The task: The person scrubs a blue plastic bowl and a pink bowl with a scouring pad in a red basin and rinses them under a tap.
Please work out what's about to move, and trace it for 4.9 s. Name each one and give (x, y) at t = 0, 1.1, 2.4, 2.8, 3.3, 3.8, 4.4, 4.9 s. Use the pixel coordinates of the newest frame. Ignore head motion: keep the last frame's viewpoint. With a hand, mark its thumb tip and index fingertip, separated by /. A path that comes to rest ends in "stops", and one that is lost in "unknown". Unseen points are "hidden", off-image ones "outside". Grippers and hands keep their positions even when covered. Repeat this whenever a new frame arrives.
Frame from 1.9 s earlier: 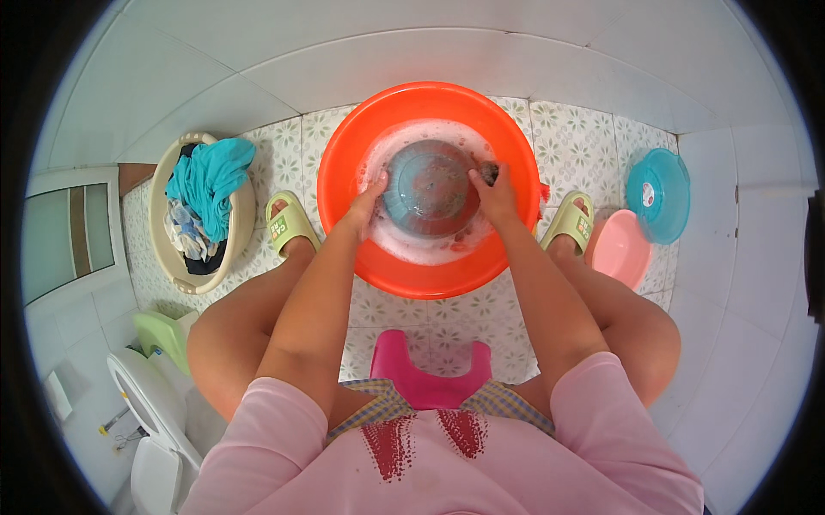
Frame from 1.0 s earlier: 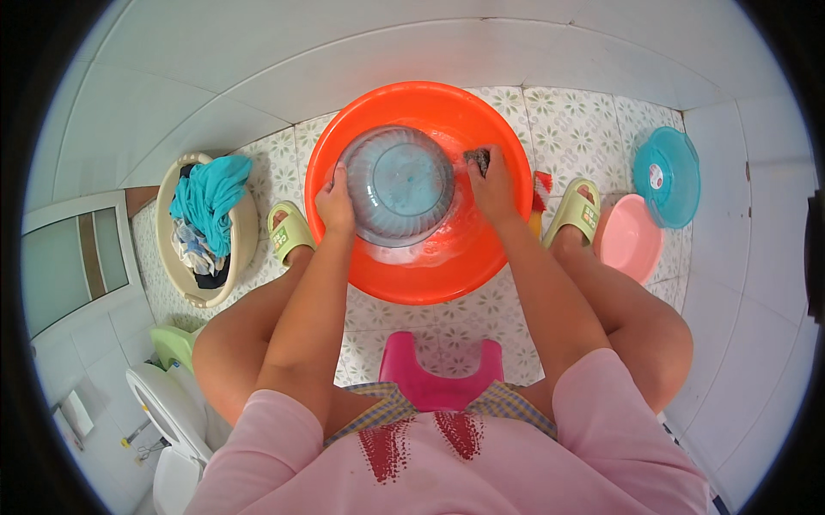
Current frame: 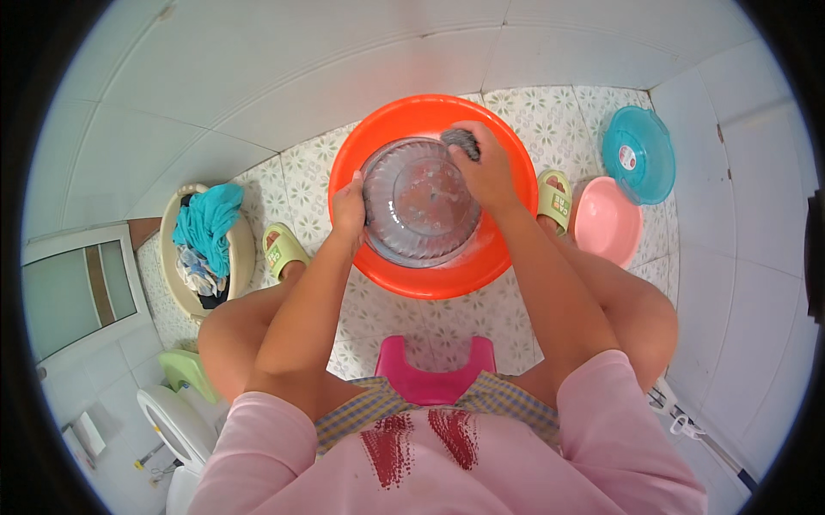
translucent blue plastic bowl: (420, 202) (408, 174) (384, 157) (391, 150) (391, 154) (372, 140) (368, 134) (353, 128)
steel wool scouring pad: (462, 143) (452, 111) (433, 130) (464, 98) (471, 80) (433, 162) (463, 118) (420, 146)
left hand: (355, 171)/(375, 181) (312, 128)/(358, 138) (293, 123)/(340, 132) (293, 124)/(334, 123) (293, 121)/(326, 141) (270, 128)/(305, 134) (264, 128)/(303, 131) (252, 131)/(291, 129)
right hand: (451, 150)/(458, 132) (419, 119)/(445, 88) (404, 162)/(435, 73) (432, 103)/(448, 76) (448, 96)/(480, 56) (420, 148)/(426, 122) (433, 126)/(444, 103) (413, 161)/(417, 112)

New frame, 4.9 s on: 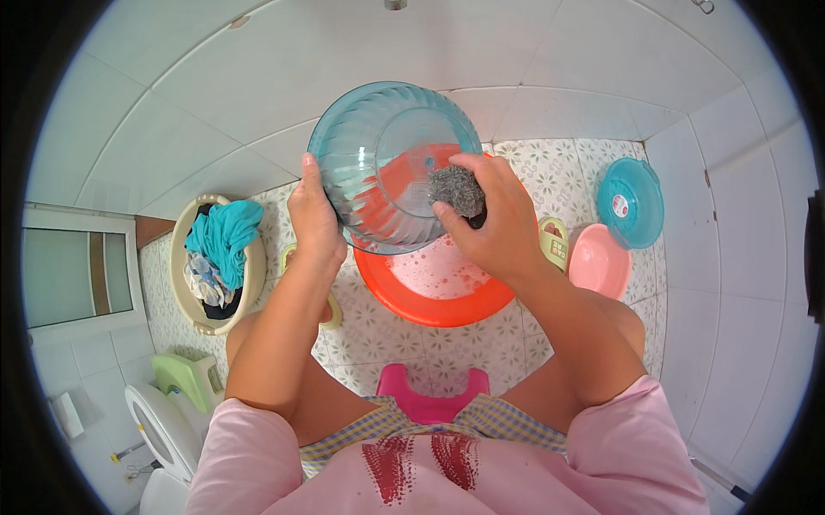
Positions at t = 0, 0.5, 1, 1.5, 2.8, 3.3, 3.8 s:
translucent blue plastic bowl: (393, 167) (412, 182) (417, 185) (416, 184) (412, 181) (412, 177) (417, 174)
steel wool scouring pad: (458, 192) (451, 207) (494, 164) (499, 164) (486, 211) (477, 232) (522, 157)
left hand: (306, 155)/(336, 159) (329, 158)/(356, 170) (332, 159)/(362, 168) (332, 158)/(361, 168) (317, 156)/(353, 167) (316, 153)/(352, 165) (416, 249)/(424, 239)
right hand: (450, 203)/(460, 164) (444, 199)/(454, 176) (464, 170)/(474, 152) (471, 173)/(475, 154) (474, 217)/(459, 162) (464, 241)/(433, 187) (519, 134)/(518, 136)

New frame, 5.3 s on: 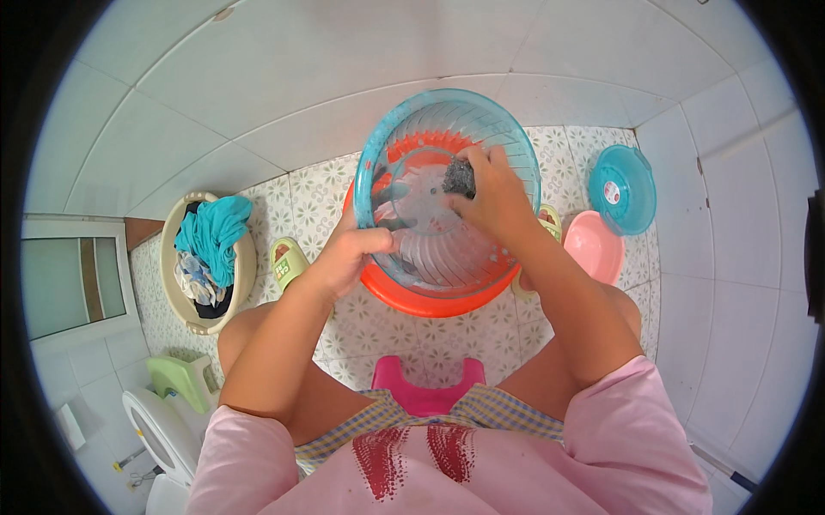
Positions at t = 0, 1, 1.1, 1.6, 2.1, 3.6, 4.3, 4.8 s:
translucent blue plastic bowl: (445, 193) (428, 195) (431, 189) (429, 189) (426, 187) (445, 194) stops
steel wool scouring pad: (460, 178) (432, 208) (440, 195) (431, 211) (437, 200) (442, 175) (441, 183) (435, 198)
left hand: (392, 238)/(389, 174) (377, 273)/(366, 187) (376, 272)/(365, 187) (377, 273)/(366, 185) (377, 274)/(365, 181) (393, 281)/(372, 184) stops
right hand: (455, 188)/(465, 163) (437, 201)/(434, 179) (436, 200)/(434, 177) (443, 201)/(433, 177) (441, 181)/(438, 168) (433, 184)/(426, 163) (434, 197)/(427, 176) (435, 200)/(425, 179)

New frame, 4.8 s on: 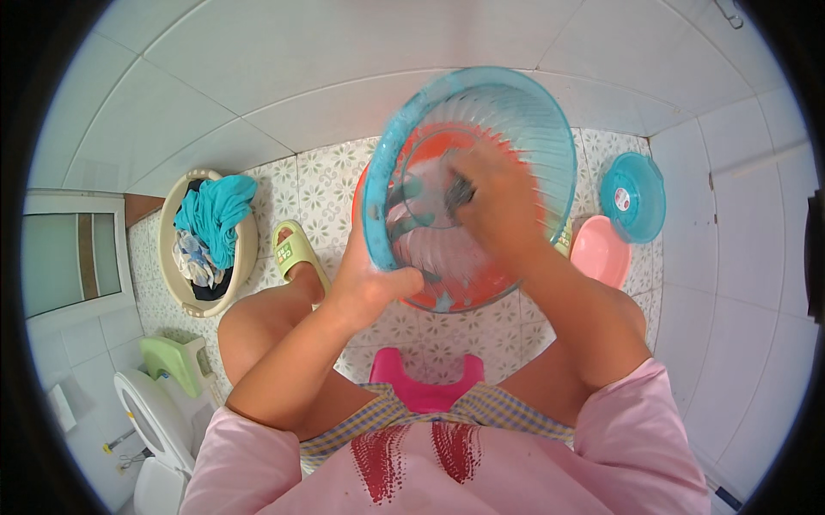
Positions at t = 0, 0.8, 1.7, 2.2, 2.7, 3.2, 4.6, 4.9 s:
translucent blue plastic bowl: (467, 188) (465, 181) (461, 181) (465, 181) (456, 183) (455, 177) (448, 170) (445, 168)
steel wool scouring pad: (459, 192) (487, 150) (472, 159) (460, 167) (455, 174) (465, 161) (471, 157) (462, 160)
left hand: (412, 276)/(390, 173) (405, 270)/(389, 169) (404, 265)/(399, 176) (406, 274)/(403, 178) (400, 276)/(399, 179) stops
right hand: (458, 194)/(450, 171) (467, 161)/(484, 123) (463, 157)/(484, 133) (452, 161)/(476, 149) (448, 170)/(471, 153) (448, 162)/(471, 146) stops

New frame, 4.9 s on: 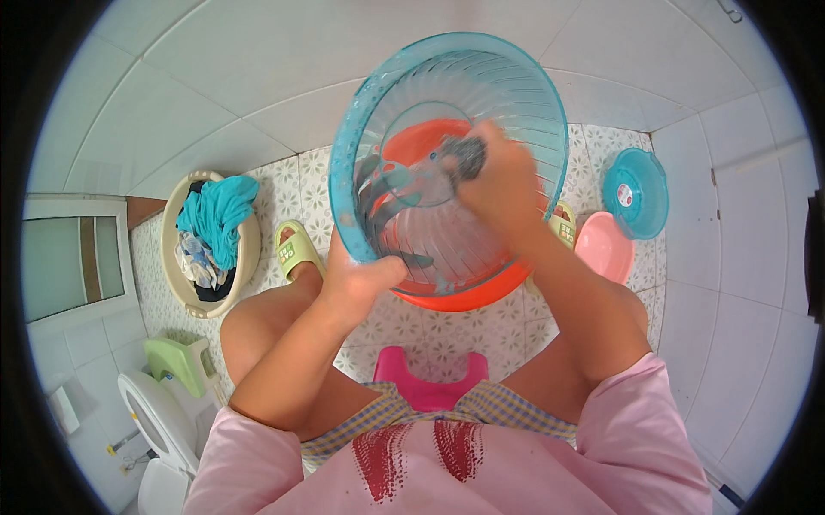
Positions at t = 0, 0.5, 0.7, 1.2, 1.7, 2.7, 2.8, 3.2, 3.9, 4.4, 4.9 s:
steel wool scouring pad: (464, 157) (464, 155) (476, 136) (471, 138) (477, 137) (449, 176) (464, 156) (490, 133) (469, 153) (487, 133) (446, 172)
right hand: (447, 159)/(470, 146) (450, 156)/(471, 143) (452, 152)/(473, 140) (451, 140)/(475, 131) (455, 136)/(471, 130) (450, 155)/(460, 146) (453, 146)/(464, 137) (470, 128)/(495, 118) (450, 151)/(474, 144) (455, 137)/(486, 132) (438, 161)/(463, 148)

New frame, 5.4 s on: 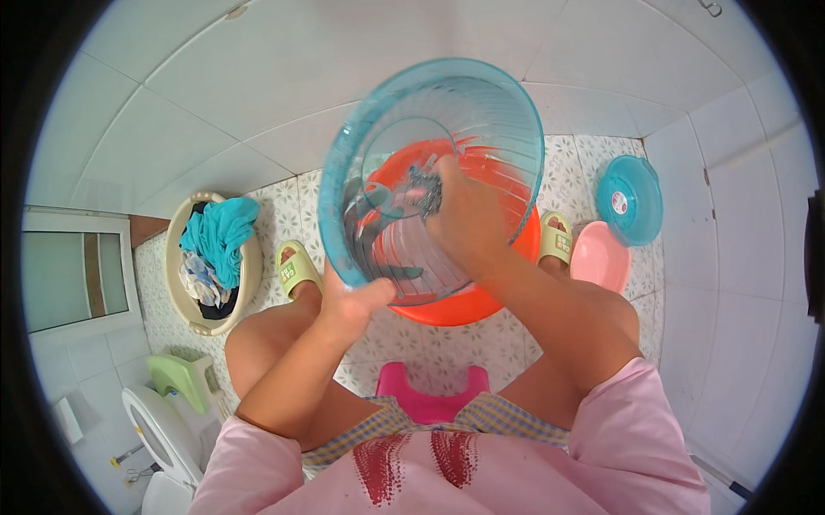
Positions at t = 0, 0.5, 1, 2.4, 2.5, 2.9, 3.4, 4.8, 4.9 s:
translucent blue plastic bowl: (429, 180) (438, 184) (436, 191) (437, 179) (436, 175) (444, 187) (442, 190) (395, 174) (395, 174)
steel wool scouring pad: (424, 192) (434, 176) (437, 177) (429, 185) (438, 166) (444, 171) (456, 158) (503, 144) (500, 148)
left hand: (388, 290)/(370, 193) (398, 292)/(384, 198) (397, 293)/(375, 198) (398, 285)/(378, 198) (403, 285)/(380, 198) (406, 291)/(390, 200) (401, 289)/(382, 199) (366, 245)/(357, 190) (365, 243)/(358, 192)
right hand: (429, 182)/(447, 168) (434, 176)/(449, 158) (433, 180)/(449, 165) (448, 182)/(455, 166) (445, 178)/(452, 164) (442, 178)/(455, 158) (455, 179)/(453, 150) (491, 142)/(501, 119) (490, 150)/(499, 126)

